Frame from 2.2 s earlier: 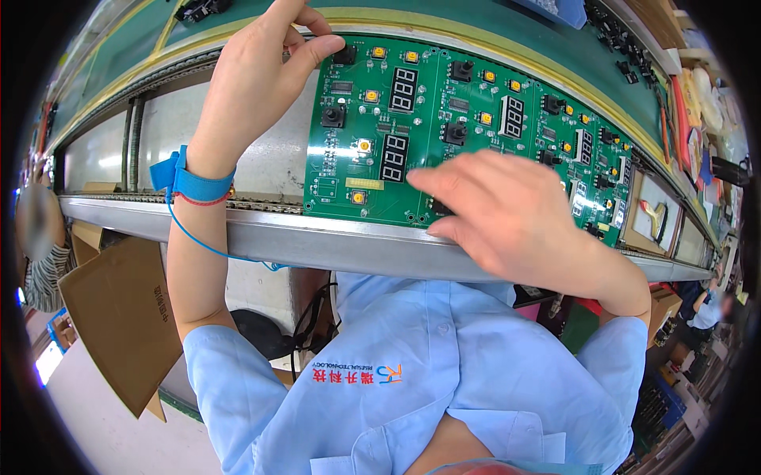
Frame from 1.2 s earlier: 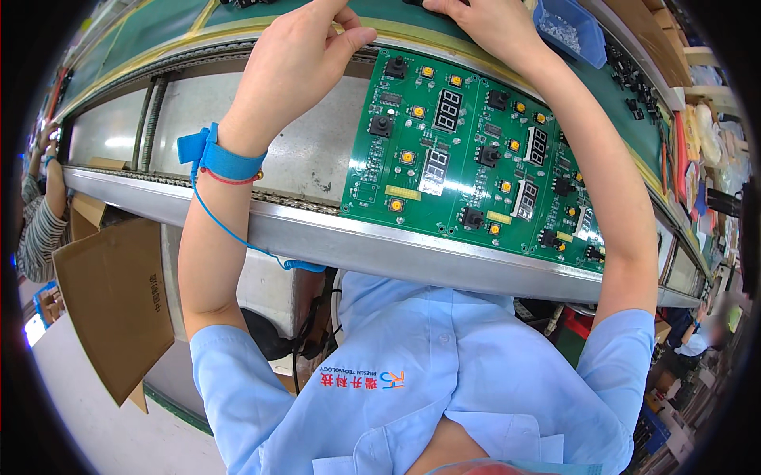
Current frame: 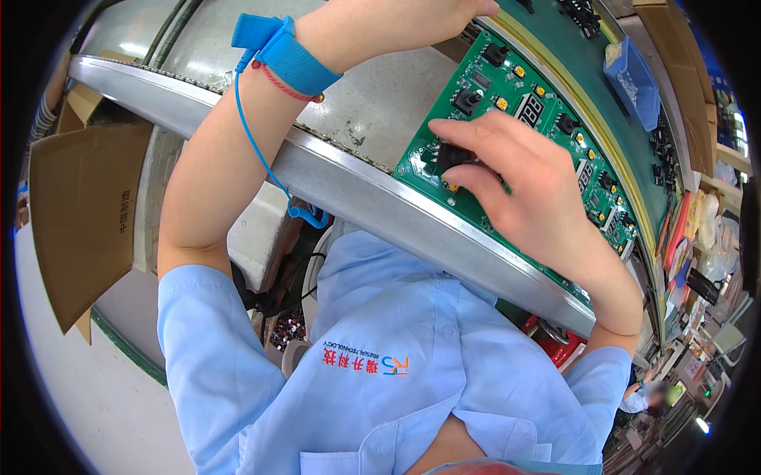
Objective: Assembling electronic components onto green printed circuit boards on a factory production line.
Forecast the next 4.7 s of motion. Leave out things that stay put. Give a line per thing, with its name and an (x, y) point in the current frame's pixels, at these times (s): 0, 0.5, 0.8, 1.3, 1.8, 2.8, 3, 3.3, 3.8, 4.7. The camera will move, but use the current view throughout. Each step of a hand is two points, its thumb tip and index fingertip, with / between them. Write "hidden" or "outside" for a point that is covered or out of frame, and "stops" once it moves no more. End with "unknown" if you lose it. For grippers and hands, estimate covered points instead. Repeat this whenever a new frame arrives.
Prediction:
green circuit board panel: (564, 154) (564, 154) (564, 154) (551, 174) (593, 200) (560, 175) (574, 196) (589, 230) (586, 219) (527, 15)
black rotary component: (452, 157) (431, 164) (426, 167) (431, 165) (454, 175) hidden hidden hidden hidden hidden
left hand: (490, 2)/outside (490, 2)/outside (487, 4)/outside outside outside outside stops
right hand: (461, 171)/(444, 138) (447, 181)/(442, 156) (450, 189)/(458, 181) (411, 234)/(373, 189) (415, 224)/(407, 178) (458, 174)/(459, 176) (499, 191)/(500, 195) (547, 221)/(547, 225) (557, 171)/(560, 164) outside

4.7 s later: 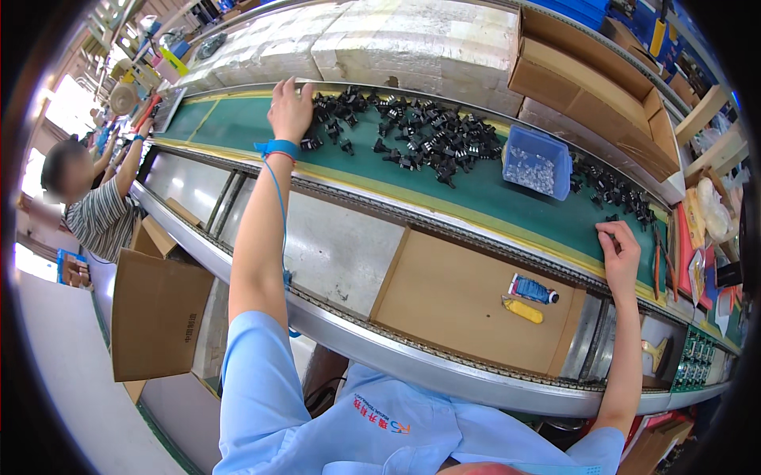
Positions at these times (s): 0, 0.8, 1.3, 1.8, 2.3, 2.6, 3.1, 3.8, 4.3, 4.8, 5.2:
blue bin of clear parts: (536, 164) (536, 164) (536, 164) (536, 164) (552, 174) (598, 182) (603, 178) (507, 183) (539, 185) stops
pile of black components: (337, 115) (398, 131) (410, 132) (407, 125) (398, 141) stops
small heap of black components: (466, 139) (466, 139) (466, 139) (466, 139) (484, 141) (536, 163) (584, 224) stops
left hand: (309, 84)/(291, 79) (366, 92)/(365, 93) (404, 159)/(395, 133) (438, 163)/(437, 132) (489, 173)/(484, 142) (533, 189)/(526, 157) (507, 172)/(508, 152) (455, 137)/(456, 126) (494, 169)/(500, 150) (486, 196)/(505, 183) (479, 315)/(484, 307)
right hand: (605, 234)/(602, 229) (600, 229)/(598, 224) (598, 233)/(596, 227) (588, 209)/(591, 200) (552, 209)/(560, 203) (603, 208)/(612, 209) (607, 205)/(617, 206) (521, 219)/(531, 219) (570, 232)/(577, 220) (597, 229)/(606, 235) (595, 232)/(605, 241)

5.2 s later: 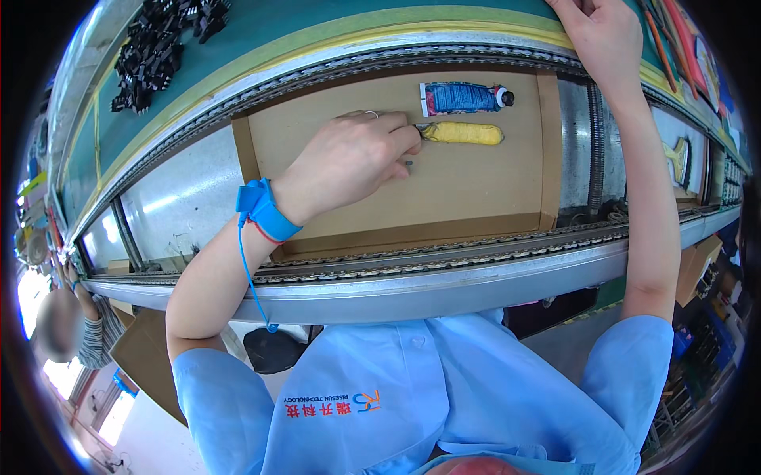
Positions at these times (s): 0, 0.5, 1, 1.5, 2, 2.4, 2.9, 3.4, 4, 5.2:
tiny black piece: (409, 164) (394, 193) (366, 251) hidden hidden hidden hidden hidden hidden hidden
left hand: (401, 166)/(401, 153) (383, 153)/(389, 132) (354, 264)/(370, 187) (525, 339)/(544, 328) (535, 329)/(564, 322) (451, 238)/(436, 216) (431, 220)/(441, 252) (403, 182)/(405, 177) (272, 97)/(199, 35) (284, 117)/(246, 32)
right hand: outside outside outside outside outside (573, 5)/(578, 6) (576, 14)/(580, 12) (572, 8)/outside (566, 9)/outside (563, 8)/outside

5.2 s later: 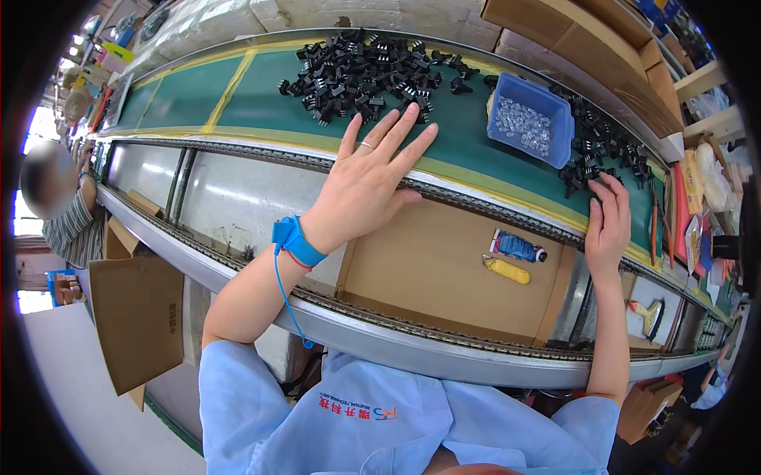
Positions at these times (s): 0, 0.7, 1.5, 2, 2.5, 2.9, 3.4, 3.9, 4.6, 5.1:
left hand: (412, 198)/(436, 132) (412, 203)/(454, 148) (421, 267)/(432, 238) (455, 278)/(499, 261) (461, 308)/(468, 304) (461, 304)/(463, 296) (463, 324)/(456, 301) (475, 308)/(459, 293) (470, 310)/(459, 293) (466, 306)/(461, 290)
right hand: (598, 199)/(594, 184) (594, 199)/(592, 184) (598, 196)/(594, 182) (586, 203)/(590, 184) (468, 278)/(464, 281) (461, 291)/(457, 271) (450, 297)/(448, 274) (454, 287)/(447, 271) stops

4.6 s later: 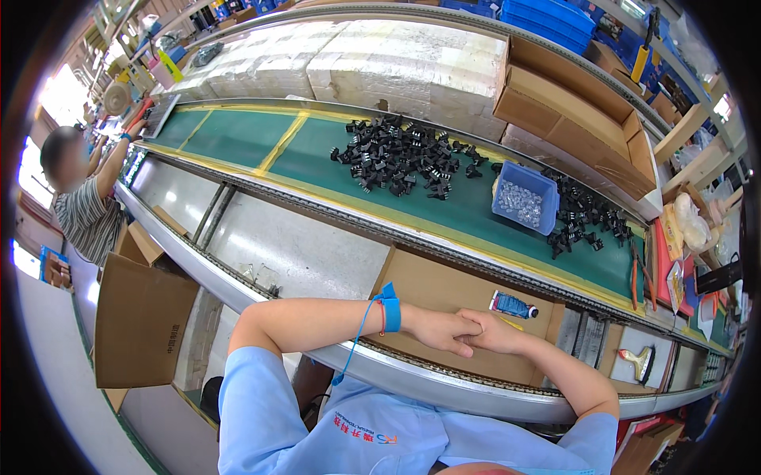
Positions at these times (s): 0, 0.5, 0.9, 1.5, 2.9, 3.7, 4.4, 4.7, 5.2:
left hand: (470, 357)/(461, 344) (467, 354)/(463, 342) (461, 355)/(472, 340) (474, 311)/(486, 307) (429, 344)/(448, 348) (489, 319)/(505, 316) (491, 372)/(495, 359) stops
right hand: (457, 341)/(451, 329) (456, 340)/(451, 329) (463, 335)/(456, 319) (486, 301)/(484, 287) (440, 338)/(442, 313) (489, 301)/(486, 290) (483, 359)/(482, 337) (489, 368)/(484, 335) (498, 362)/(482, 334)

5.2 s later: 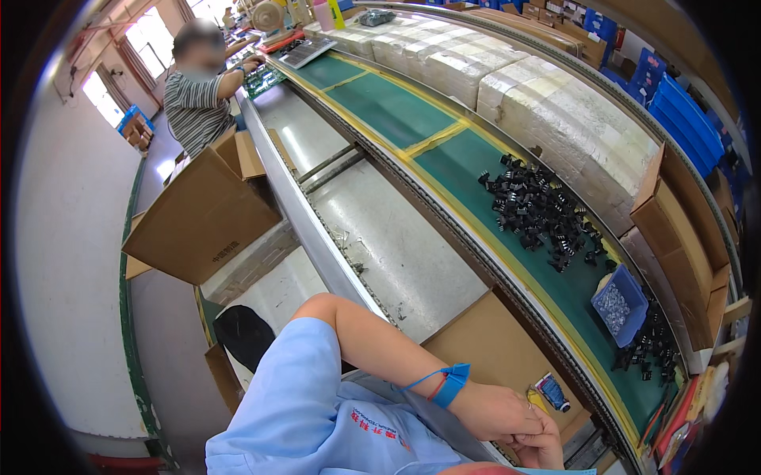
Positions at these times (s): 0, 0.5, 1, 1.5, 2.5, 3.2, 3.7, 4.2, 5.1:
left hand: (509, 440)/(518, 435) (516, 430)/(526, 426) (491, 439)/(506, 439) stops
right hand: (519, 435)/(519, 403) (527, 423)/(527, 389) (507, 438)/(508, 408) stops

